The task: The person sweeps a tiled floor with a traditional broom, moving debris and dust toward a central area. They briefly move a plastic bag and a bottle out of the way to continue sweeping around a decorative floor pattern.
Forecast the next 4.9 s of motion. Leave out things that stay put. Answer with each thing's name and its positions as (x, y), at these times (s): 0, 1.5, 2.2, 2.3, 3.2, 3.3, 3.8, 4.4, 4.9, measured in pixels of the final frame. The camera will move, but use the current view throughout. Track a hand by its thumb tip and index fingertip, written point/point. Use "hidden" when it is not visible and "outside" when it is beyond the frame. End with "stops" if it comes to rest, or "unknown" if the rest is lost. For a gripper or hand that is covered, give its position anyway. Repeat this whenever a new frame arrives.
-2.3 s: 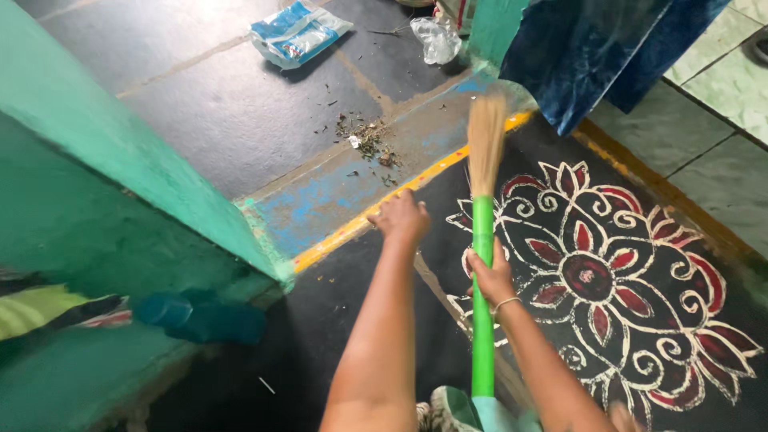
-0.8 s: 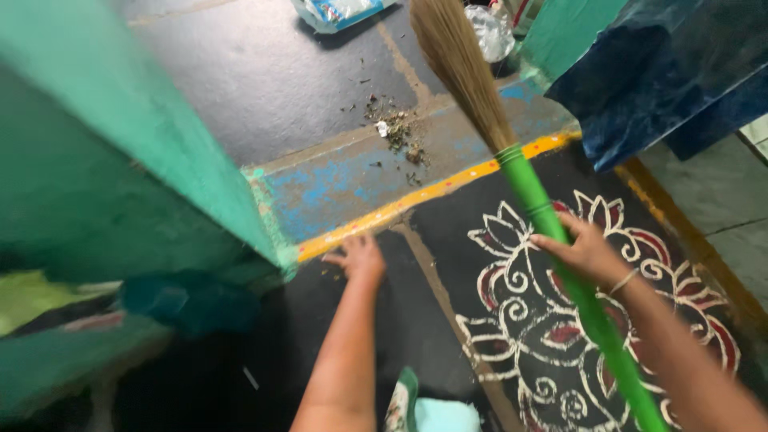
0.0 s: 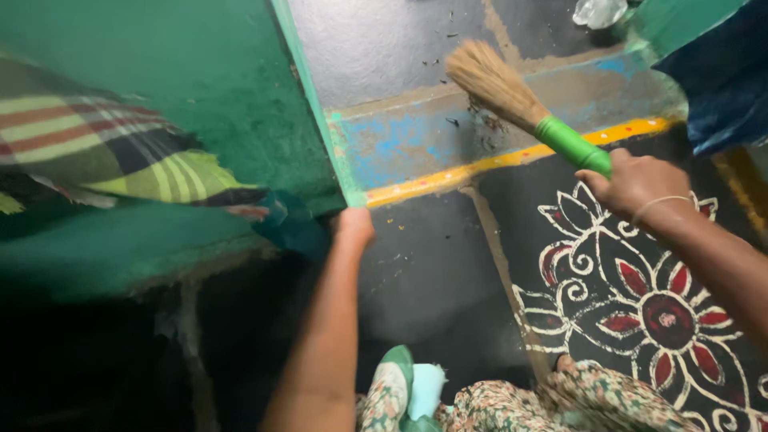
grass broom with green handle: (574, 146) (519, 157) (531, 162) (541, 159) (575, 183) (582, 161) (594, 131) (646, 152) (513, 75)
left hand: (368, 233)/(364, 225) (375, 227)/(371, 221) (450, 210)/(440, 204) (506, 194)/(504, 189) unknown
right hand: (574, 184)/(609, 183) (526, 179)/(556, 174) (546, 185)/(577, 182) (555, 180)/(589, 177) (580, 201)/(606, 193) (588, 180)/(614, 178) (616, 150)/(625, 142) (670, 164)/(681, 152) (530, 134)/(513, 125)

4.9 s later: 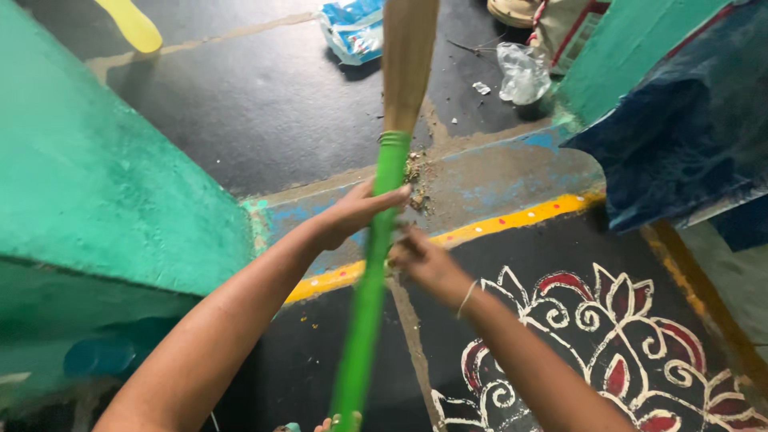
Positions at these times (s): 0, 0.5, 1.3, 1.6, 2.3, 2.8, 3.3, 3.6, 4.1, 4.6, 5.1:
grass broom with green handle: (388, 186) (369, 278) (370, 235) (359, 225) (422, 236) (452, 262) (491, 251) (457, 213) (503, 259) (444, 220) (403, 203)
left hand: (404, 206)/(402, 187) (373, 288)/(355, 277) (375, 245)/(356, 241) (370, 229)/(351, 229) (432, 244)/(412, 240) (456, 265)/(436, 250) (497, 261)/(474, 247) (471, 220)/(445, 217) (506, 256)/(485, 246) (450, 224)/(433, 224) (414, 210)/(395, 215)
right hand: (404, 248)/(400, 229) (514, 322)/(547, 293) (498, 318)/(543, 290) (499, 320)/(543, 292) (507, 312)/(549, 282) (512, 321)/(553, 281) (509, 322)/(556, 271) (510, 322)/(557, 268) (514, 320)/(566, 265) (512, 322)/(565, 268) (511, 324)/(559, 267)

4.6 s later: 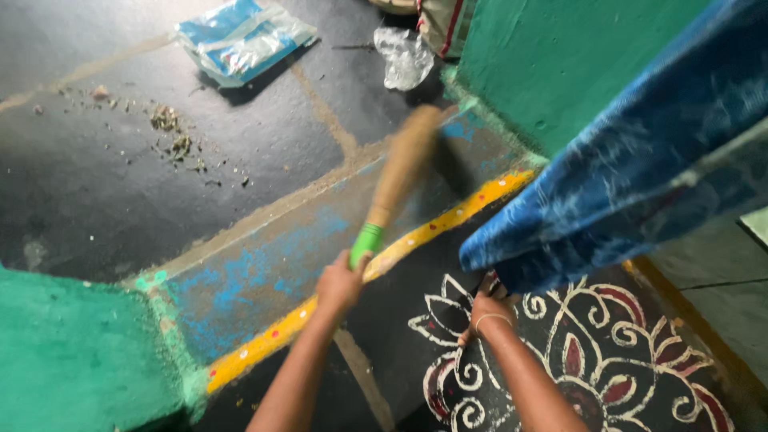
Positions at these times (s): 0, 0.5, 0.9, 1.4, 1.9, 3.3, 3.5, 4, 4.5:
grass broom with green handle: (361, 252) (312, 244) (371, 329) (330, 265) (476, 355) (536, 334) (506, 261) (530, 265) (403, 309)
left hand: (368, 256)/(351, 257) (325, 250)/(307, 257) (375, 337)/(358, 323) (314, 260)/(339, 270) (229, 238)/(206, 191) (190, 313)/(185, 289) (188, 308)/(182, 286) (195, 301)/(188, 279) (184, 298)/(177, 277)
right hand: (456, 342)/(496, 270) (456, 345)/(490, 270) (459, 350)/(486, 280) (384, 336)/(389, 298) (489, 391)/(498, 352) (546, 354)/(575, 322) (517, 303)/(559, 286) (541, 309)/(571, 292) (439, 344)/(475, 319)

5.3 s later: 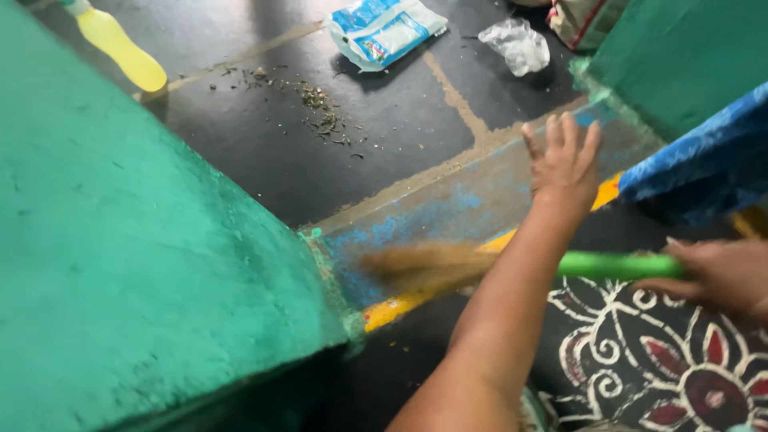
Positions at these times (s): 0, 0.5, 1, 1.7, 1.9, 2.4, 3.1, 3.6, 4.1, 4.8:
grass broom with green handle: (600, 265) (633, 156) (660, 66) (648, 64) (589, 60) (582, 65) (521, 92) (427, 67) (457, 83) (373, 70)
blue and white plastic packet: (384, 30) (384, 30) (384, 30) (384, 30) (384, 30) (384, 30) (384, 30) (384, 30) (384, 30) (335, 20)
crumpled clear plastic bag: (516, 46) (516, 46) (516, 65) outside outside (376, 0) (376, 0) (376, 0) (376, 0) outside
left hand: (578, 159)/(586, 121) (431, 167)/(435, 135) (379, 205)/(381, 182) (360, 213)/(356, 205) (369, 197)/(361, 190) (354, 134)/(334, 122) (417, 122)/(418, 115) (439, 75)/(427, 81) (458, 94)/(440, 89) (385, 76)/(369, 84)

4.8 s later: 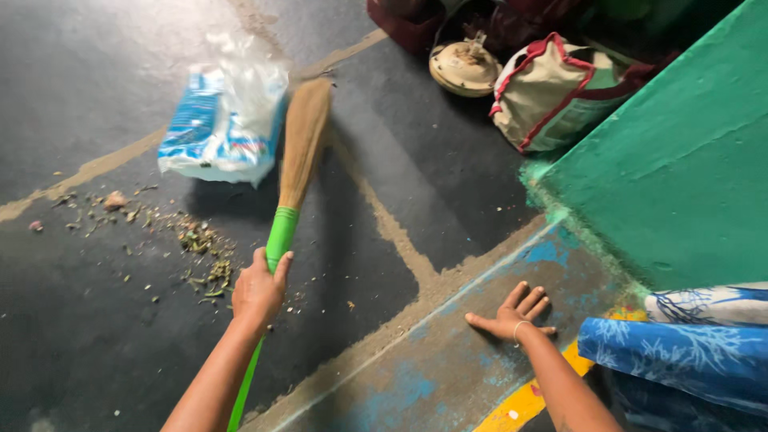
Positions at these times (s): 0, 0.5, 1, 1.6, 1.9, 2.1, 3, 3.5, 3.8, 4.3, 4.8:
grass broom with green handle: (278, 240) (321, 278) (334, 273) (345, 229) (346, 242) (340, 303) (258, 354) (400, 248) (420, 272) (457, 146) (401, 132)
blue and white plastic packet: (223, 126) (123, 140) stops
crumpled clear plastic bag: (252, 78) (218, 87) stops
left hand: (296, 255)/(274, 256) (332, 297)/(306, 292) (344, 286)/(317, 281) (355, 239)/(329, 241) (355, 260)/(329, 256) (346, 310)/(319, 297) (262, 364)/(237, 352) (416, 267)/(381, 248) (455, 290)/(419, 261) (253, 429)/(245, 370) outside/(252, 415)
right hand: (465, 319)/(527, 282) (467, 325)/(529, 289) (465, 325)/(527, 291) (465, 325)/(526, 289) (465, 320)/(526, 285) (467, 321)/(528, 285) (474, 323)/(530, 285) (458, 286)/(431, 212) (470, 274)/(459, 231) (459, 185)/(470, 151) (391, 144)/(389, 133)

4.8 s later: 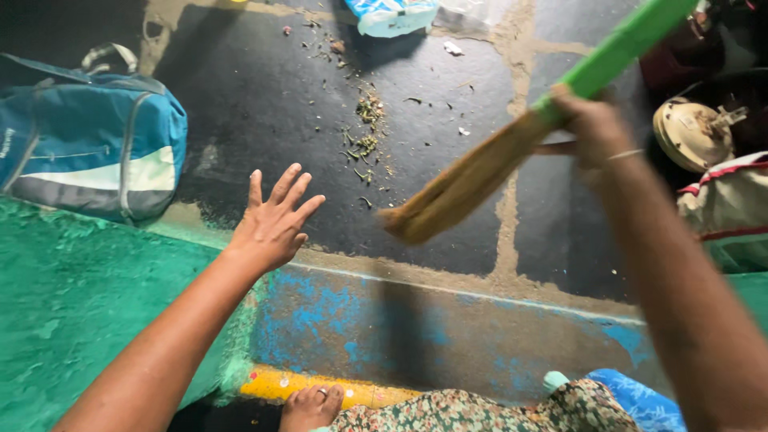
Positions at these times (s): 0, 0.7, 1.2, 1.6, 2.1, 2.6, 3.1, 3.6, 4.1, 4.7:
grass broom with green handle: (570, 94) (523, 103) (491, 174) (606, 230) (545, 198) (432, 186) (347, 218) (332, 200) (434, 88) (345, 198)
blue and white plastic packet: (391, 13) (391, 13) (391, 13) (391, 13) (391, 13) (391, 13) (391, 13) (391, 13) outside outside
crumpled clear plastic bag: (468, 12) (468, 12) (468, 12) (468, 12) (468, 12) (468, 12) (468, 12) (468, 12) outside hidden
left hand: (302, 239)/(319, 197) (419, 208)/(410, 118) (406, 181)/(439, 152) (451, 146)/(461, 100) (312, 114)/(312, 73) (263, 140)/(257, 103) (330, 263)/(296, 220) (334, 273)/(298, 214) (333, 270)/(295, 215) (333, 265)/(293, 210)
right hand: (555, 94)/(559, 92) (494, 113)/(489, 103) (544, 203)/(557, 168) (623, 274)/(644, 261) (571, 225)/(594, 204) (459, 203)/(473, 190) (366, 218)/(386, 205) (342, 212)/(362, 202) (430, 98)/(446, 122) (357, 207)/(376, 202)

